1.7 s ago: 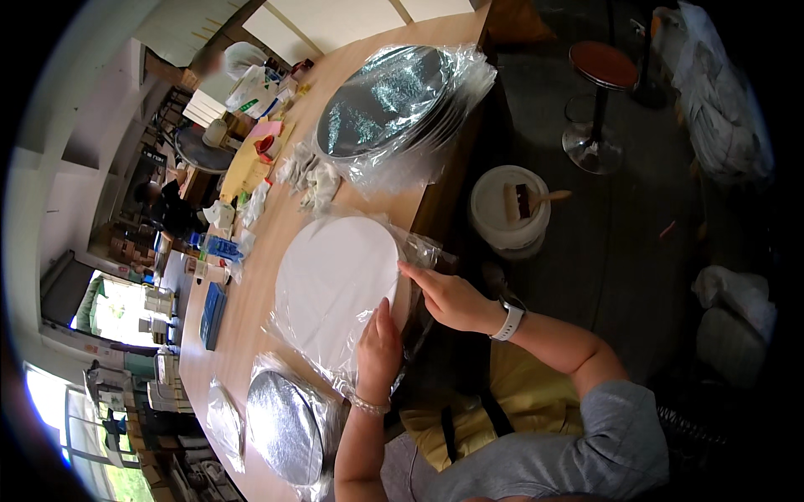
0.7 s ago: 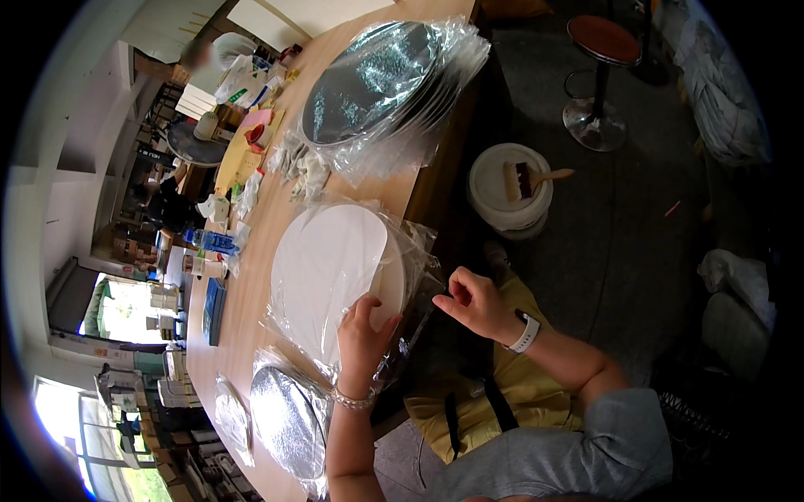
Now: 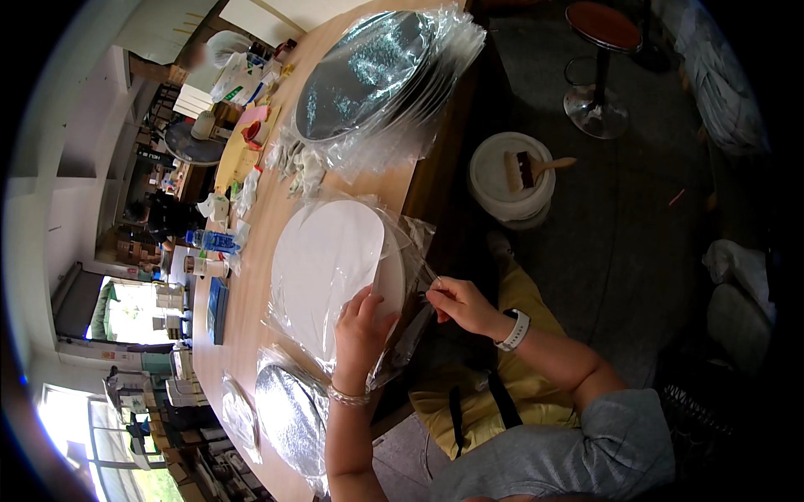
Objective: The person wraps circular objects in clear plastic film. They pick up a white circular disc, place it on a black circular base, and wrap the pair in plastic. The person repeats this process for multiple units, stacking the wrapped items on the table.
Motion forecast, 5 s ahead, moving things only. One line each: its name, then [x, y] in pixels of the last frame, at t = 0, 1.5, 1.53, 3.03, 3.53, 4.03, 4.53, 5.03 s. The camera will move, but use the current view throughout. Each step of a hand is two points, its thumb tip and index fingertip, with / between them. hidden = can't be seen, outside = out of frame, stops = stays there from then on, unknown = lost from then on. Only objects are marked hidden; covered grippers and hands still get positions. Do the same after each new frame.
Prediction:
left hand: [393, 316]/[378, 298] [378, 314]/[384, 294] [379, 314]/[384, 294] [391, 319]/[380, 295] [372, 317]/[379, 289] [395, 323]/[380, 306] [381, 314]/[372, 301] [386, 309]/[375, 295]

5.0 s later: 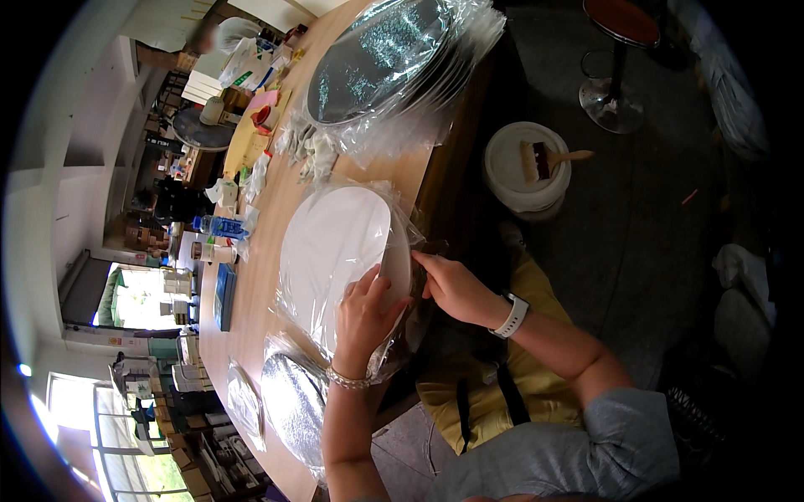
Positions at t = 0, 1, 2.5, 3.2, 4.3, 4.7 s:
white circular disc: [335, 260] [334, 258] [326, 258] [325, 258] [322, 249] [322, 250]
left hand: [397, 299]/[387, 285] [395, 302]/[386, 283] [388, 305]/[369, 281] [379, 287]/[364, 275] [360, 258]/[366, 250] [375, 259]/[363, 258]
right hand: [430, 277]/[413, 252] [422, 283]/[410, 272] [381, 269]/[399, 284] [380, 267]/[400, 282] [382, 271]/[396, 283] [378, 272]/[391, 283]

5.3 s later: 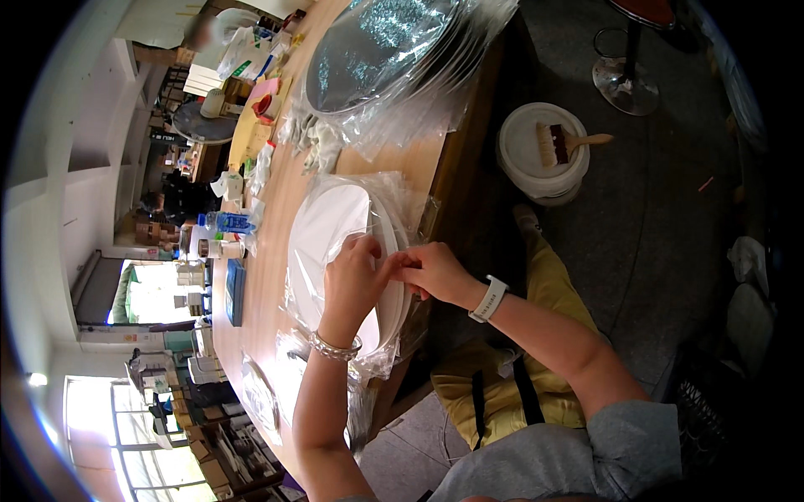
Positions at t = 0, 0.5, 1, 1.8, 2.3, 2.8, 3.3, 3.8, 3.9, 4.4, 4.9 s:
white circular disc: [329, 248] [328, 252] [327, 254] [327, 256] [331, 270] [331, 308] [279, 79] [363, 65] stops
clear plastic bag: [354, 267] [353, 269] [352, 269] [350, 272] [339, 281] [334, 301] stops
crinkled clear plastic bag: [290, 393] [290, 393] [290, 393] [290, 393] [290, 393] [290, 393] [290, 393] [314, 416] [316, 412] [313, 416] [317, 420]
left hand: [395, 255]/[375, 257] [393, 258]/[370, 245] [397, 284]/[370, 247] [378, 278]/[368, 248] [370, 293]/[368, 261] [431, 323]/[416, 301] [458, 330]/[422, 308] [355, 425]/[346, 420] [356, 420]/[350, 417] [357, 428]/[351, 424] [361, 449]/[353, 444]
right hand: [391, 272]/[398, 280] [397, 262]/[404, 279] [400, 259]/[403, 272] [379, 262]/[396, 276] [379, 262]/[389, 264] [408, 285]/[405, 276] [529, 7]/[521, 5] [483, 37]/[480, 43] [414, 161]/[406, 149] [352, 402]/[339, 406] [352, 401]/[339, 406]

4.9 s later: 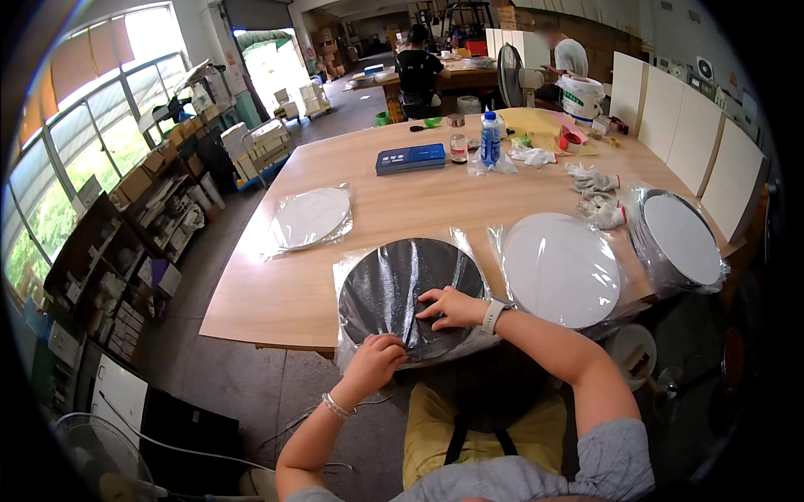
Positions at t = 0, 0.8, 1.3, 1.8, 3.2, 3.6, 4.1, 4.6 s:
crinkled clear plastic bag: [410, 306] [403, 312] [408, 311] [417, 317] [427, 308] stops
left hand: [403, 366]/[403, 355] [392, 426]/[394, 422] [421, 353]/[428, 338] [434, 369]/[431, 341] [450, 359]/[447, 344] [435, 346]/[435, 333] [443, 354]/[437, 336] [443, 351]/[443, 333]
right hand: [434, 329]/[417, 318] [429, 324]/[413, 313] [456, 344]/[450, 337] [489, 395]/[481, 373] [472, 338]/[468, 310] [476, 343]/[470, 320] stops

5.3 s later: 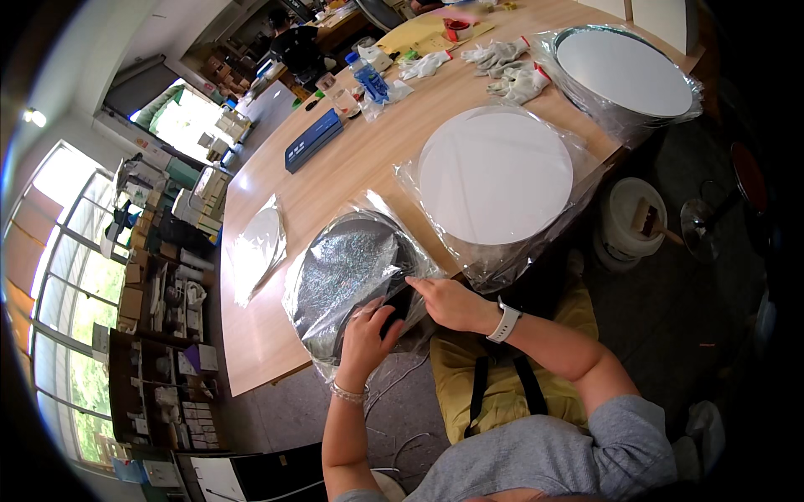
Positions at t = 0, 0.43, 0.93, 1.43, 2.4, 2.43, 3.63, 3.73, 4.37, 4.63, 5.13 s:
left hand: [396, 323]/[390, 308] [396, 327]/[385, 307] [398, 331]/[387, 311] [400, 331]/[389, 308] [395, 331]/[390, 309] [394, 330]/[390, 308] [398, 334]/[387, 316] [396, 333]/[389, 315] [395, 334]/[389, 311] [383, 326]/[383, 302] [403, 350]/[390, 329]
right hand: [428, 300]/[410, 279] [428, 300]/[408, 279] [427, 300]/[409, 277] [427, 299]/[409, 277] [427, 300]/[408, 278] [426, 300]/[408, 277] [425, 301]/[409, 276] [426, 301]/[410, 276] [425, 301]/[409, 277] [411, 302]/[405, 296] [374, 292]/[374, 295]

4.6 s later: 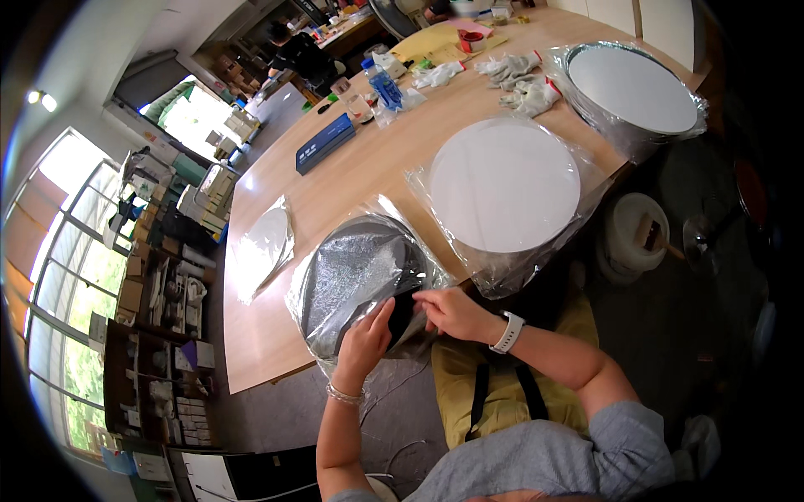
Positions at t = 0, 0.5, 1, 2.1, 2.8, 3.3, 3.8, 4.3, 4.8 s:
black circular disc: [359, 286] [355, 286] [505, 366] [603, 263] [577, 248] [523, 207] [507, 188] [508, 187] [512, 192]
left hand: [390, 328]/[392, 304] [408, 352]/[396, 331] [414, 363]/[404, 340] [494, 283]/[479, 270] [499, 293]/[507, 296] [519, 289]/[531, 297] [520, 297]/[531, 308] [487, 316]/[486, 305] [469, 299]/[463, 299]
right hand: [420, 305]/[413, 298] [383, 293]/[383, 297] [618, 349]/[603, 344] [677, 299]/[668, 285] [633, 307]/[634, 301] [566, 257]/[566, 258] [553, 238]/[538, 254] [623, 209]/[620, 201] [608, 188]/[609, 193]

